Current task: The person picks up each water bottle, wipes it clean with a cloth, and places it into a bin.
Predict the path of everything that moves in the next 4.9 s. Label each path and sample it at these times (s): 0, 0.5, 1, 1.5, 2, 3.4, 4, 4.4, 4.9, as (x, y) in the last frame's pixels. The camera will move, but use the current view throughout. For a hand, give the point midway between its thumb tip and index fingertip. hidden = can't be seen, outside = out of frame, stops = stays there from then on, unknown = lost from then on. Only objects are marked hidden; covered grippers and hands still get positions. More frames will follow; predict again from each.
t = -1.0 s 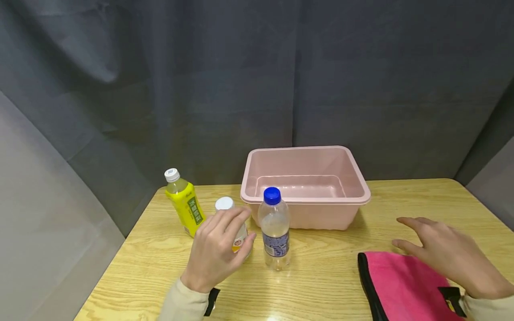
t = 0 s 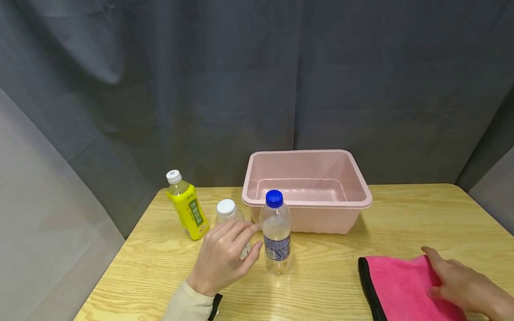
pink cloth with black trim: (407, 288) (401, 272) (394, 277) (383, 279) (381, 279) (361, 257) (357, 252) (341, 225) (306, 218)
left hand: (268, 231) (272, 228) (267, 220) (275, 221) (284, 218) (287, 214) (286, 213) (283, 211) (283, 208)
right hand: (427, 272) (419, 246) (403, 254) (381, 260) (379, 258) (367, 263) (363, 253) (348, 226) (316, 215)

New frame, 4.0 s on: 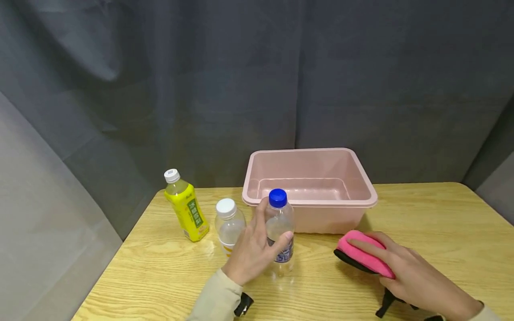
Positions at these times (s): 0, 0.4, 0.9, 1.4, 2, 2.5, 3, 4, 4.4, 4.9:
pink cloth with black trim: (363, 253) (346, 224) (309, 217) (305, 219) (308, 243) (303, 268) (304, 260) (305, 219) (308, 233) (301, 271)
right hand: (369, 254) (353, 226) (320, 214) (315, 217) (319, 238) (316, 261) (313, 249) (314, 220) (316, 236) (319, 267)

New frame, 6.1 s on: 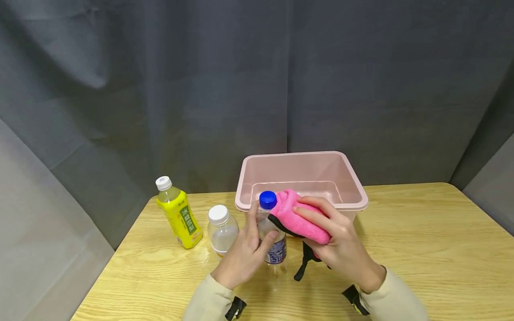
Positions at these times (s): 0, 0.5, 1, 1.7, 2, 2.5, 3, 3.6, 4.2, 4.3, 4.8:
pink cloth with black trim: (297, 218) (300, 227) (294, 273) (297, 254) (308, 222) (302, 220) (302, 231) (299, 268) (314, 220) (313, 209) (302, 222)
right hand: (304, 221) (307, 231) (312, 269) (305, 245) (310, 219) (307, 221) (310, 236) (312, 263) (312, 218) (313, 212) (310, 224)

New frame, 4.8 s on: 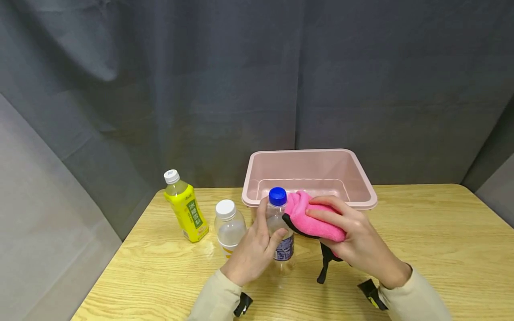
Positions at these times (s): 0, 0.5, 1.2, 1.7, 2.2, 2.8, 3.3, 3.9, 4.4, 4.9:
pink cloth with black trim: (310, 219) (305, 254) (303, 255) (319, 214) (319, 215) (322, 213) (325, 203) (305, 217) (308, 230) (301, 271)
right hand: (318, 221) (318, 254) (312, 250) (322, 214) (325, 214) (329, 213) (331, 205) (311, 219) (313, 236) (317, 269)

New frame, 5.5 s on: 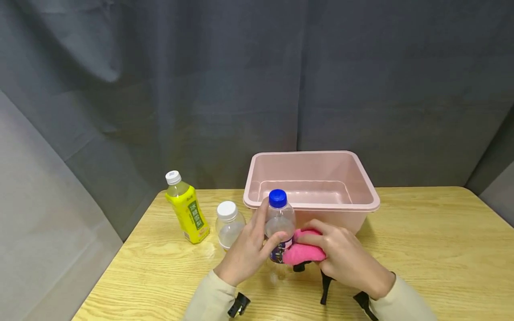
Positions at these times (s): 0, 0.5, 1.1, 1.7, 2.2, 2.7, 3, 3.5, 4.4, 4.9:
pink cloth with black trim: (304, 251) (317, 218) (312, 219) (313, 230) (304, 269) (304, 257) (311, 231) (315, 218) (305, 256) (302, 270)
right hand: (311, 242) (318, 213) (313, 220) (320, 236) (318, 267) (315, 253) (312, 226) (315, 218) (315, 256) (316, 268)

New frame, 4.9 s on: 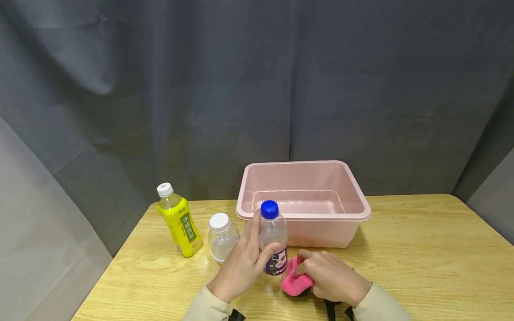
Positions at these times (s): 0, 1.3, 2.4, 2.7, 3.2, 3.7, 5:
pink cloth with black trim: (296, 280) (310, 229) (296, 280) (298, 278) (298, 263) (309, 228) (296, 276)
right hand: (310, 277) (311, 227) (308, 279) (310, 277) (303, 259) (309, 226) (312, 276)

